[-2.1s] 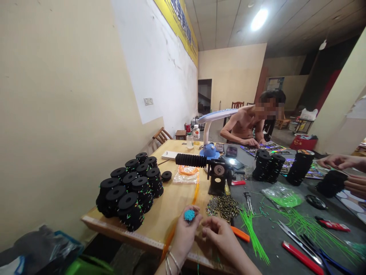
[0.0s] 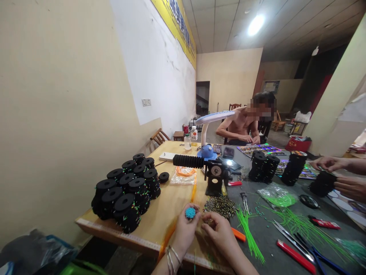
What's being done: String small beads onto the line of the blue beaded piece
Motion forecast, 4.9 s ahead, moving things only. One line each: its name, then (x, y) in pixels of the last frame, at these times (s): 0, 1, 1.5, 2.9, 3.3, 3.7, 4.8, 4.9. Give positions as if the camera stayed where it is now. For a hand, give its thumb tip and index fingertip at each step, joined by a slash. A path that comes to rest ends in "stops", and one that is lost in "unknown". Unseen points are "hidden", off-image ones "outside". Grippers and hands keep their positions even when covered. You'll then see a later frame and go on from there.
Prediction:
blue beaded piece with line: (190, 213) (190, 213) (190, 213) (201, 230) (199, 227) (197, 218) (188, 209) (188, 209)
left hand: (201, 213)/(198, 210) (200, 212)/(196, 210) (200, 212)/(196, 209) (209, 234)/(210, 234) (212, 230)/(208, 227) (210, 222)/(205, 224) (200, 210)/(195, 213) (200, 210)/(195, 212)
right hand: (204, 225)/(203, 223) (203, 222)/(201, 223) (201, 219)/(201, 225) (211, 209)/(211, 214) (213, 210)/(212, 215) (211, 204)/(208, 205) (201, 221)/(200, 225) (201, 221)/(199, 225)

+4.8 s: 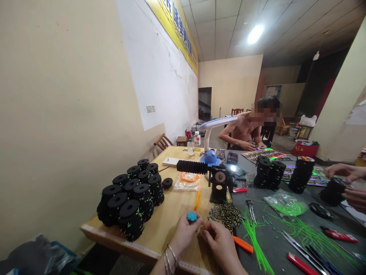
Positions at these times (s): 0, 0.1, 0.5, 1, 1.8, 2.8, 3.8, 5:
blue beaded piece with line: (192, 217) (192, 217) (197, 221) (203, 228) (206, 228) (209, 235) (205, 233) (205, 232)
left hand: (205, 218)/(200, 221) (205, 218)/(200, 220) (208, 225)/(202, 226) (209, 233)/(207, 235) (217, 229)/(214, 231) (220, 235)/(216, 237) (216, 234)/(213, 238) (216, 236)/(213, 239)
right hand: (205, 230)/(204, 234) (206, 230)/(204, 235) (211, 216)/(209, 216) (216, 211)/(214, 216) (228, 229)/(225, 220) (225, 237)/(221, 227) (247, 237)/(241, 237) unknown

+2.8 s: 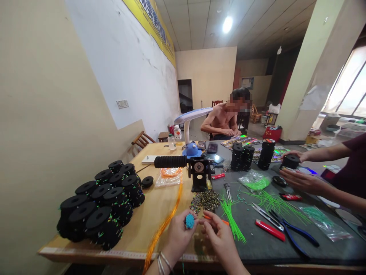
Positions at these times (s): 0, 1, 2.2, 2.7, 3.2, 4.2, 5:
blue beaded piece with line: (190, 222) (185, 221) (185, 220) (185, 221) (185, 221) (186, 226) (177, 223)
long red lighter: (271, 230) (271, 230) hidden (206, 225) (207, 222) (210, 220) (255, 224)
left hand: (199, 219)/(197, 222) (196, 220)/(193, 224) (196, 221)/(193, 224) (196, 222)/(194, 225) (195, 221)/(194, 225) (199, 225)/(195, 229) (191, 219)/(193, 222)
right hand: (204, 220)/(201, 212) (223, 215)/(218, 216) unknown

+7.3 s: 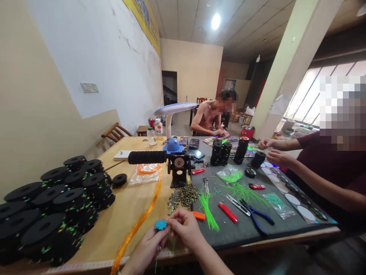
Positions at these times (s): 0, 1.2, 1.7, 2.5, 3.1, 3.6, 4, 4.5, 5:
blue beaded piece with line: (161, 225) (154, 220) (156, 221) (157, 222) (154, 219) (154, 219) (154, 221) (154, 220) (150, 208)
left hand: (171, 227)/(164, 239) (163, 219)/(158, 231) (165, 220)/(161, 230) (166, 222)/(160, 228) (163, 218)/(158, 225) (164, 218)/(159, 226) (166, 219)/(164, 223) (165, 217)/(165, 220) (160, 202)/(163, 208)
right hand: (166, 221)/(171, 223) (166, 222)/(167, 219) (164, 223)/(169, 226) (165, 223)/(170, 226) (167, 225)/(170, 222) (166, 223)/(169, 221) (165, 223)/(169, 221) (166, 222)/(166, 224) (162, 223)/(165, 230)

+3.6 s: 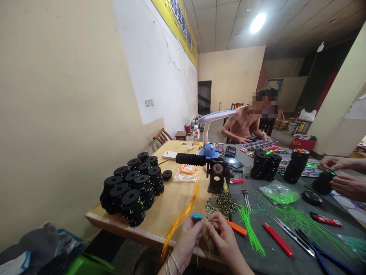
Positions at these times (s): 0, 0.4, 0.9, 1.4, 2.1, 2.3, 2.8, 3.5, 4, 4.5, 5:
blue beaded piece with line: (197, 216) (197, 218) (197, 217) (193, 205) (198, 212) (198, 212) (196, 195) (201, 204) (206, 211) (245, 201) (252, 205)
left hand: (206, 218)/(200, 224) (208, 220)/(205, 223) (207, 218)/(206, 221) (203, 202)/(204, 208) (207, 214)/(207, 217) (209, 214)/(207, 217) (206, 196)/(201, 202) unknown
right hand: (208, 223)/(209, 223) (207, 224)/(209, 223) (207, 222)/(206, 226) (202, 223)/(205, 231) (210, 218)/(210, 225) (209, 217)/(208, 224) (206, 210)/(206, 219) (207, 213)/(206, 221) (214, 222)/(218, 229) (212, 230)/(214, 233) (215, 236)/(209, 229)

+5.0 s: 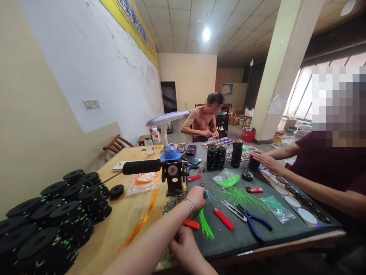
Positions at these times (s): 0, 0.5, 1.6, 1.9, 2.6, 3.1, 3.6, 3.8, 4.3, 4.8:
blue beaded piece with line: (206, 195) (208, 196) (152, 222) (155, 223) (155, 224) (154, 227) (157, 227) (156, 225) (153, 225) (151, 225)
left hand: (208, 199)/(205, 198) (209, 200)/(206, 198) (160, 223)/(160, 228) (163, 225)/(163, 229) (162, 228)/(163, 229) (165, 230)/(163, 230) (167, 229)/(166, 228) (165, 225)/(166, 226) (164, 223)/(163, 226) (162, 221)/(161, 225)
right hand: (166, 241)/(160, 236) (167, 242)/(160, 236) (166, 232)/(172, 237) (165, 233)/(171, 238) (163, 233)/(171, 237) (164, 231)/(171, 236) (166, 227)/(172, 234) (165, 228)/(171, 234) (164, 228)/(168, 233) (161, 227)/(166, 232)

